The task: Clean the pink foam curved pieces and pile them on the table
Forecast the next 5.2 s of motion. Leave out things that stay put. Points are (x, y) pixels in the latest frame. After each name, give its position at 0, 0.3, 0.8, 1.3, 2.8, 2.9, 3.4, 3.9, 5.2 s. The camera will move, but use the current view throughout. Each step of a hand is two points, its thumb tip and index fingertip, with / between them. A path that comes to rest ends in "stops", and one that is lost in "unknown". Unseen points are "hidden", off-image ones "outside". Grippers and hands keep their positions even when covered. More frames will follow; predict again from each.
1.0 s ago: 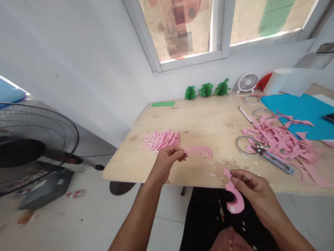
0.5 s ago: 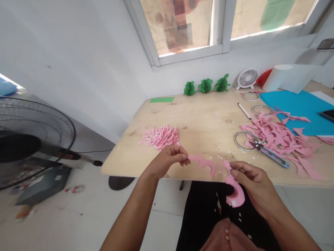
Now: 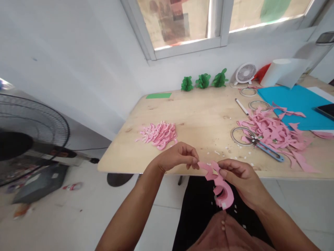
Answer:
layered stack of pink foam curved pieces: (225, 192) (221, 196) (218, 196) (219, 194) (232, 174) (231, 174) (224, 177) (223, 179) (222, 181)
pink foam curved piece: (208, 169) (210, 170) (210, 171) (212, 168) (226, 128) stops
pink foam curved piece: (174, 142) (174, 142) (174, 142) (174, 142) (174, 142) (174, 142) (175, 141) (181, 146) (221, 179)
left hand: (198, 163)/(199, 166) (203, 162)/(204, 165) (205, 162)/(206, 165) (206, 155)/(208, 162) (214, 134)/(216, 133) (208, 142)/(210, 140) (173, 147)/(174, 146) (178, 149)/(177, 148) (220, 179)/(220, 177)
right hand: (218, 171)/(214, 168) (216, 177)/(211, 175) (214, 179)/(210, 180) (216, 177)/(211, 178) (234, 163)/(231, 161) (234, 163)/(230, 160) (226, 167)/(224, 163) (224, 168)/(222, 165) (224, 168)/(220, 165)

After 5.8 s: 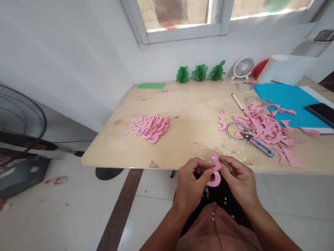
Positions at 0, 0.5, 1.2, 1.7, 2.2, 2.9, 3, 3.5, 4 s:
left hand: (212, 170)/(213, 169) (210, 171)/(212, 168) (212, 177)/(214, 172) (212, 174)/(211, 169) (211, 174)/(212, 169) (211, 174)/(215, 172) (211, 174)/(215, 172) (210, 174)/(214, 174) (210, 175)/(212, 176)

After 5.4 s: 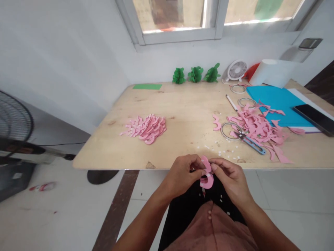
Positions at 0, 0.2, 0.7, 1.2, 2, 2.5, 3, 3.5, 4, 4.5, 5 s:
layered stack of pink foam curved pieces: (208, 174) (207, 174) (206, 169) (205, 164) (205, 164) (209, 170) (210, 171) (210, 172) (210, 173) (211, 174) (210, 176)
left hand: (205, 172)/(205, 174) (202, 171)/(204, 173) (207, 166)/(206, 168) (201, 165)/(204, 165) (203, 166)/(207, 164) (205, 169)/(208, 167) (205, 170)/(209, 168) (206, 170)/(210, 167) (208, 170)/(211, 170) (207, 175)/(211, 168) (207, 162)/(209, 162)
right hand: (211, 165)/(205, 163) (212, 164)/(205, 162) (207, 164)/(206, 161) (207, 163)/(205, 156) (207, 163)/(204, 156) (212, 158)/(204, 159) (211, 159)/(206, 162) (212, 159)/(206, 159) (210, 161)/(207, 159) (211, 162)/(208, 163) (210, 163)/(208, 167)

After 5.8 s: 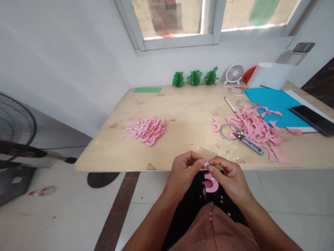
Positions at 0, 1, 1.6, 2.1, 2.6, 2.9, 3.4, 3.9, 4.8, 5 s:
layered stack of pink foam curved pieces: (211, 179) (214, 178) (217, 180) (217, 176) (215, 176) (215, 176) (213, 172) (216, 173) (217, 177) (216, 177)
left hand: (206, 161)/(205, 165) (207, 167)/(211, 168) (194, 154)/(197, 150) (191, 154)/(193, 147) (205, 166)/(208, 163) (212, 170)/(213, 170) (208, 165)/(208, 168) (211, 169)/(210, 163) (212, 175)/(214, 171) (211, 178)/(212, 165)
right hand: (207, 166)/(205, 169) (211, 167)/(209, 173) (213, 164)/(209, 167) (214, 160)/(212, 162) (213, 160)/(212, 161) (213, 161)/(211, 162) (216, 160)/(210, 160) (217, 161)/(214, 164) (215, 163)/(215, 169) (215, 163)/(213, 167)

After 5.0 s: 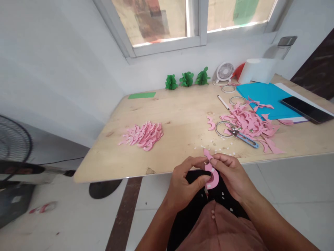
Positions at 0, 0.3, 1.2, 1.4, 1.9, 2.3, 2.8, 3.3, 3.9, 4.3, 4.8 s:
layered stack of pink foam curved pieces: (212, 173) (212, 171) (211, 169) (206, 164) (203, 160) stops
left hand: (208, 175)/(208, 162) (195, 162)/(199, 167) (208, 165)/(208, 167) (205, 161)/(204, 164) (201, 162)/(202, 165) stops
right hand: (210, 159)/(209, 164) (210, 159)/(208, 163) (210, 159)/(207, 163) (214, 157)/(210, 155) (210, 165)/(207, 166) (210, 166)/(208, 167) (212, 167)/(208, 168) (208, 166)/(204, 167) (209, 164)/(206, 170) stops

